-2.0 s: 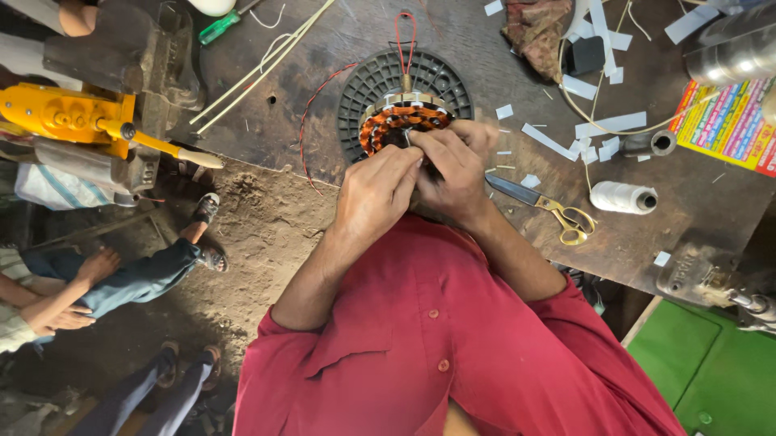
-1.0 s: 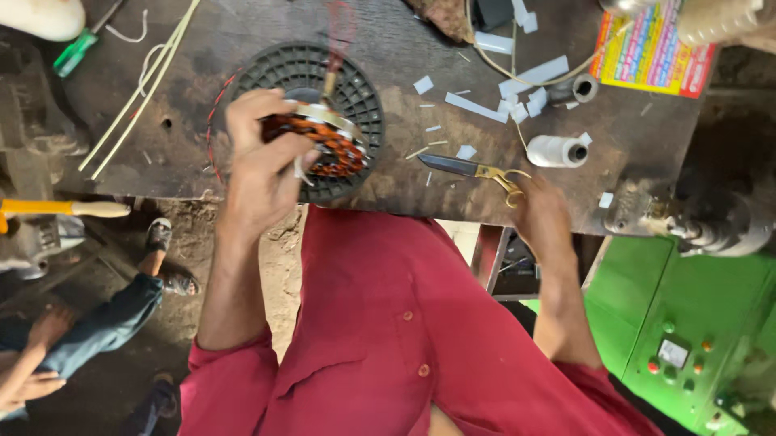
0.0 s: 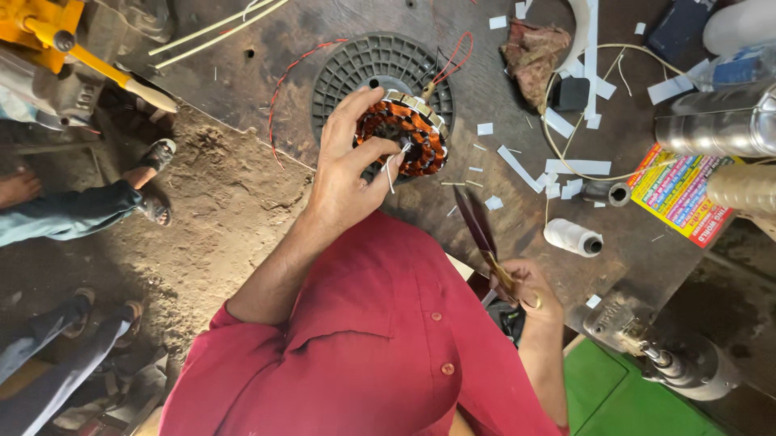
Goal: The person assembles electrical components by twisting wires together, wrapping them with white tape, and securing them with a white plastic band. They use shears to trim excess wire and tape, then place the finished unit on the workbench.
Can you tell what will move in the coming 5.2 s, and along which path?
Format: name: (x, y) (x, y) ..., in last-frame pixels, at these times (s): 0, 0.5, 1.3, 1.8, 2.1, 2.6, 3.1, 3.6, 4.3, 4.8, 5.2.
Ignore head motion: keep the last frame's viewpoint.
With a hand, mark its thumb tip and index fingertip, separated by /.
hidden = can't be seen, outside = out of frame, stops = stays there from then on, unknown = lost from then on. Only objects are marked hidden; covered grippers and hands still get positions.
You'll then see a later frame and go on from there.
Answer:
brass-handled shears: (490, 257) (446, 216) (429, 183) (424, 178) (463, 190) (522, 187) (505, 181) (507, 187) (458, 163) (492, 150) (483, 183)
copper-wound stator with red leads: (401, 133) (393, 131) (393, 133) (397, 130) (394, 136) (426, 124) (398, 86) (399, 103) (418, 100) stops
short piece of white tie string: (390, 173) (388, 178) (392, 181) (389, 183) (264, 76) (285, 84) stops
left hand: (397, 159)/(392, 151) (394, 157)/(388, 148) (401, 165)/(396, 155) (403, 169)/(402, 157) (301, 117)/(285, 93) (441, 143)/(442, 99) (408, 119)/(406, 115) (449, 96)/(437, 99) (462, 53)/(459, 82) (442, 71)/(441, 41) (445, 63)/(459, 69)
right hand: (510, 283)/(494, 283) (486, 227)/(453, 236) (473, 209)/(437, 209) (474, 203)/(439, 211) (519, 225)/(462, 219) (550, 240)/(499, 215) (529, 233)/(487, 213) (544, 244)/(483, 216) (485, 238)/(437, 189) (475, 207)/(459, 186) (464, 230)/(470, 186)

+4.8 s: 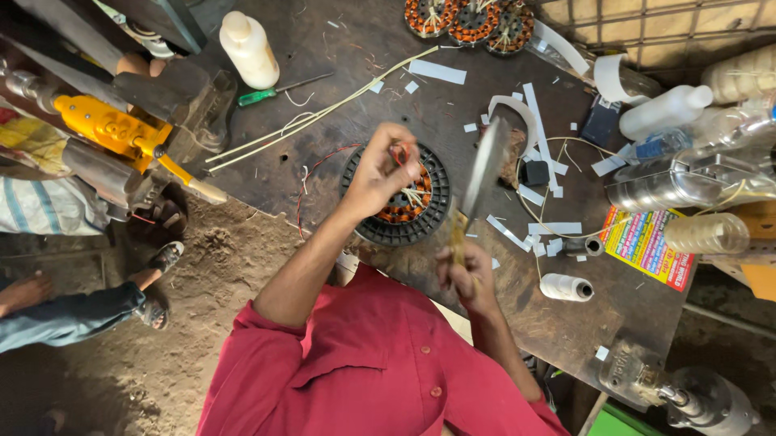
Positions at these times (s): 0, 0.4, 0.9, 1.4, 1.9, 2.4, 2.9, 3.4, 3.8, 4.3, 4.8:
brass-handled shears: (461, 220) (458, 245) (449, 223) (453, 209) (475, 216) (448, 228) (445, 230) (448, 224) (441, 235) (437, 235) (440, 224)
left hand: (415, 164)/(412, 149) (417, 162)/(427, 166) (426, 180)/(427, 177) (427, 182)/(425, 181) (414, 175)/(418, 173) (422, 198)/(427, 196) (422, 205)/(425, 204) (423, 194)/(431, 192) (422, 193)/(416, 188) (411, 197)/(404, 182) (413, 196)/(403, 178)
right hand: (456, 268)/(442, 256) (450, 287)/(451, 256) (432, 262)/(451, 245) (434, 244)/(462, 239) (501, 273)/(462, 241) (460, 284)/(447, 248) (432, 277)/(451, 249) (466, 272)/(441, 245) (437, 286)/(438, 255) (422, 279)/(444, 257) (425, 257)/(450, 252)

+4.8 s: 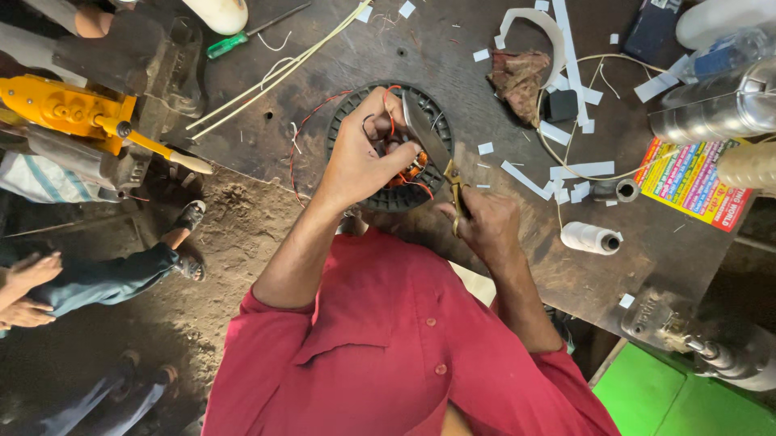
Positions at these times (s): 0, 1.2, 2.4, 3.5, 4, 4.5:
brass-handled shears: (451, 172) (447, 176) (476, 174) (483, 169) stops
copper-wound stator with red leads: (392, 150) (394, 152) (390, 149) (396, 155) (406, 153) (414, 162)
left hand: (415, 146)/(401, 126) (406, 118)/(413, 117) (410, 161)/(409, 139) (399, 127)/(392, 92) (189, 47)/(142, 44) (288, 220)/(296, 206)
right hand: (435, 209)/(464, 202) (432, 234)/(452, 191) (461, 199)/(480, 201) (388, 148)/(388, 146) (385, 145)/(382, 152) (402, 162)/(403, 152)

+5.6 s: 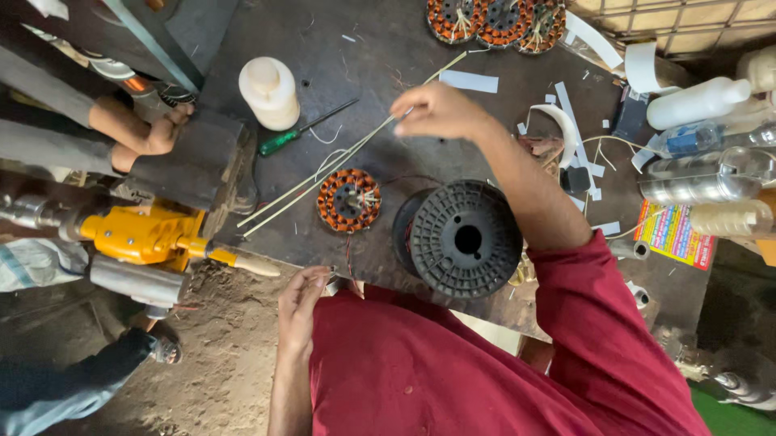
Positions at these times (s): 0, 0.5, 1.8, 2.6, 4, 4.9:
copper-wound stator with red leads: (455, 17) (442, 33) (436, 181) stops
copper-wound stator with red leads: (502, 18) (502, 18) (533, 92) (501, 289) stops
dark brown wound stator: (540, 25) (540, 25) (540, 25) (540, 25) (540, 25) (605, 117)
left hand: (320, 282)/(324, 271) (346, 281)/(345, 272) (372, 250)/(372, 239) (476, 352)/(476, 347) (571, 343)/(572, 333) (525, 320)/(522, 310)
right hand: (406, 127)/(402, 108) (444, 27)/(446, 28) (572, 62)/(560, 72) (564, 311)/(572, 296) (562, 283)/(561, 274) (608, 109)/(590, 111)

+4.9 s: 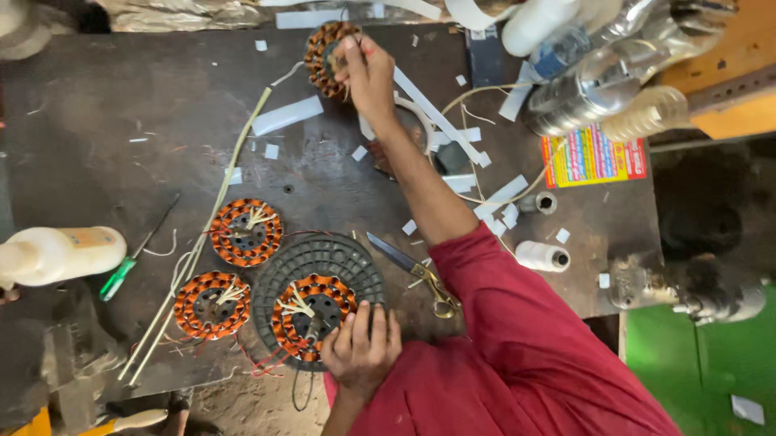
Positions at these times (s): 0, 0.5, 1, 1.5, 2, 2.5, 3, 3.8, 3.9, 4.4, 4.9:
brass-handled shears: (421, 271) (421, 271) (381, 258) (404, 290) (307, 337) (367, 320) (322, 367) (366, 359) (393, 337) (392, 300) (367, 283)
copper-wound stator with red leads: (315, 317) (315, 317) (264, 329) (274, 329) (276, 323) (268, 338) (273, 327) (273, 327) (273, 327) (294, 320) (300, 333)
dark brown wound stator: (336, 59) (406, 240) outside stops
left hand: (386, 312)/(376, 307) (365, 329)/(357, 329) (249, 333)/(256, 317) (242, 309)/(255, 290) (261, 306)/(268, 291) (224, 355)/(219, 352) (258, 388)/(251, 385) (198, 416)/(196, 409) (226, 380)/(215, 367) (276, 299)/(274, 296) (296, 311)/(299, 309)
right hand: (346, 41)/(337, 51) (394, 197)/(386, 202) (401, 291)/(390, 272) (465, 314)/(425, 323) (378, 403)/(334, 357) (406, 359)/(385, 353) (357, 416)/(349, 364) (407, 396)/(394, 371) (428, 379)/(407, 355) (424, 355)/(400, 310) (389, 343)/(391, 298)

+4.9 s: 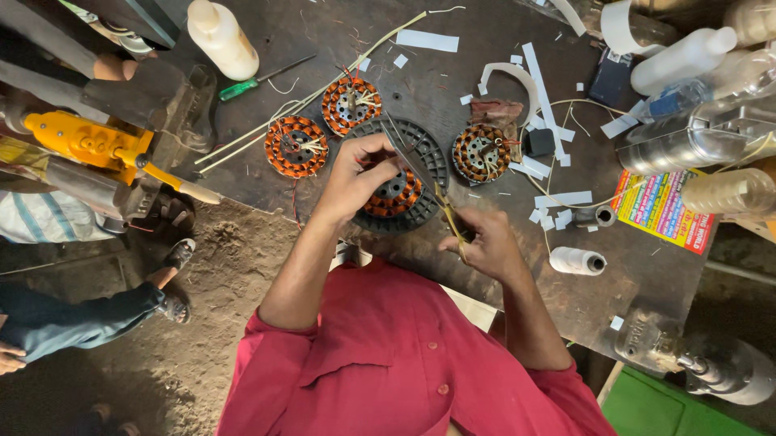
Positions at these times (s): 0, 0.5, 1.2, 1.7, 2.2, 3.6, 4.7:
brass-handled shears: (443, 201) (432, 204) (458, 211) (437, 195) (439, 192) (446, 195) (434, 195)
left hand: (400, 163)/(404, 161) (399, 166)/(402, 168) (383, 163)/(383, 158) (395, 179)/(406, 164) (389, 176)/(390, 162) (393, 182)/(392, 160) (395, 174)/(405, 163)
right hand: (437, 249)/(454, 223) (418, 240)/(443, 227) (451, 254)/(447, 222) (425, 243)/(458, 221) (436, 240)/(455, 219) (442, 246)/(456, 215) (427, 248)/(461, 223)

